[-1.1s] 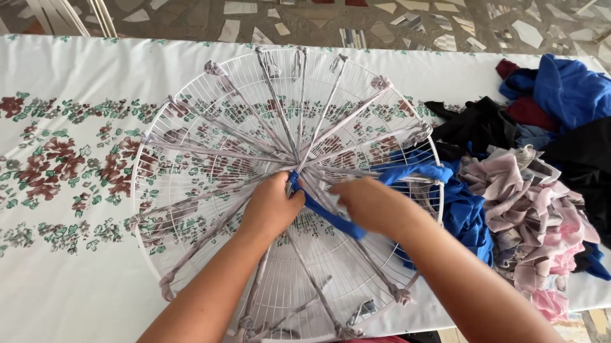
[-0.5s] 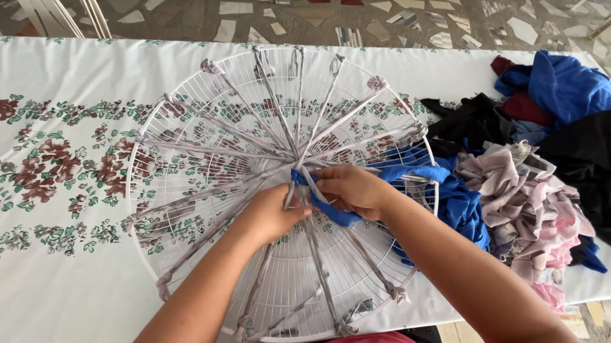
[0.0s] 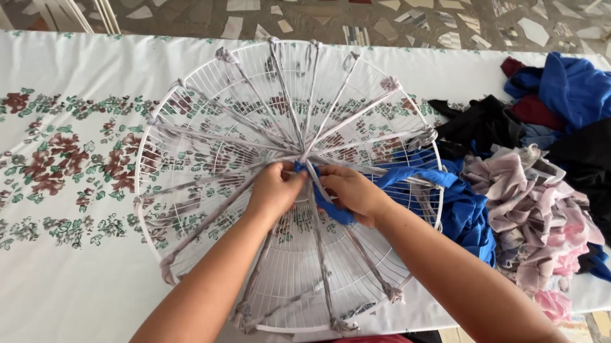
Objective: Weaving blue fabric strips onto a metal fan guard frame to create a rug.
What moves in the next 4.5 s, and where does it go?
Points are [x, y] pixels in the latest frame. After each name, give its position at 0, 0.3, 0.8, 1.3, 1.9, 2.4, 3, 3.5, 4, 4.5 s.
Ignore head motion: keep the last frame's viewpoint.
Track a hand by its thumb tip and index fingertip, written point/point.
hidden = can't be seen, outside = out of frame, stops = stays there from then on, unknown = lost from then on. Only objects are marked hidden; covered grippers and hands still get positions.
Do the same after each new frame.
white wire fan guard with gray fabric spokes: [296, 170] [292, 171] [290, 171] [286, 172] [300, 178] [299, 177] [299, 177] [298, 177] [301, 168] [311, 164]
blue fabric strip: [338, 214] [335, 214] [327, 204] [343, 207] [319, 225] [321, 216] [290, 208] [433, 161] [395, 160] [408, 148]
left hand: [305, 176]/[298, 173] [300, 201]/[296, 211] [304, 205]/[299, 223] [315, 204]/[319, 188] [272, 193]/[282, 154] [302, 249]/[334, 241] [231, 148]/[210, 116] [273, 223]/[281, 219] [302, 198]/[296, 186] [338, 289]/[396, 261]
right hand: [324, 181]/[313, 173] [297, 184]/[303, 195] [292, 158]/[294, 176] [328, 173]/[314, 160] [356, 184]/[331, 159] [340, 174]/[320, 150] [347, 178]/[327, 175] [450, 186]/[406, 138] [388, 189]/[376, 126] [407, 155]/[385, 154]

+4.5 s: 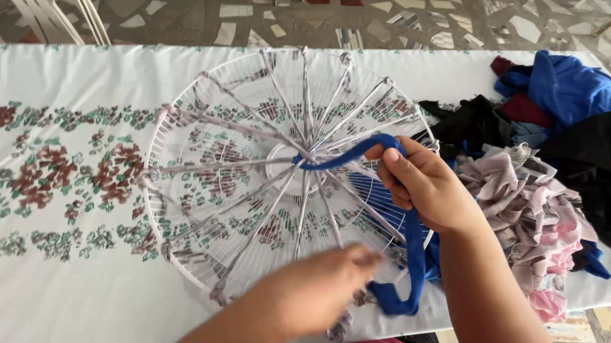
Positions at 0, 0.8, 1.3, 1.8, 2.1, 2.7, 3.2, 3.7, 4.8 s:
white wire fan guard with gray fabric spokes: [300, 166] [300, 164] [297, 167] [298, 166] [298, 164] [300, 169] [283, 162] [283, 165] [271, 165]
blue fabric strip: [393, 148] [300, 190] [317, 215] [305, 239] [309, 201] [388, 174] [371, 172] [365, 119] [279, 204]
left hand: [329, 289]/[386, 260] [283, 158]/[306, 180] [298, 196]/[308, 210] [312, 214]/[307, 194] [322, 224]/[315, 200] [290, 206]/[305, 184] [267, 192]/[250, 196] [296, 205]/[315, 195] [276, 225]/[276, 233]
right hand: [393, 155]/[372, 155] [307, 232]/[295, 228] [344, 246]/[339, 233] [337, 224]/[327, 225] [319, 224]/[317, 189] [380, 129]/[379, 122] [379, 199]/[365, 192] [371, 119]/[357, 108] [318, 209]/[308, 203]

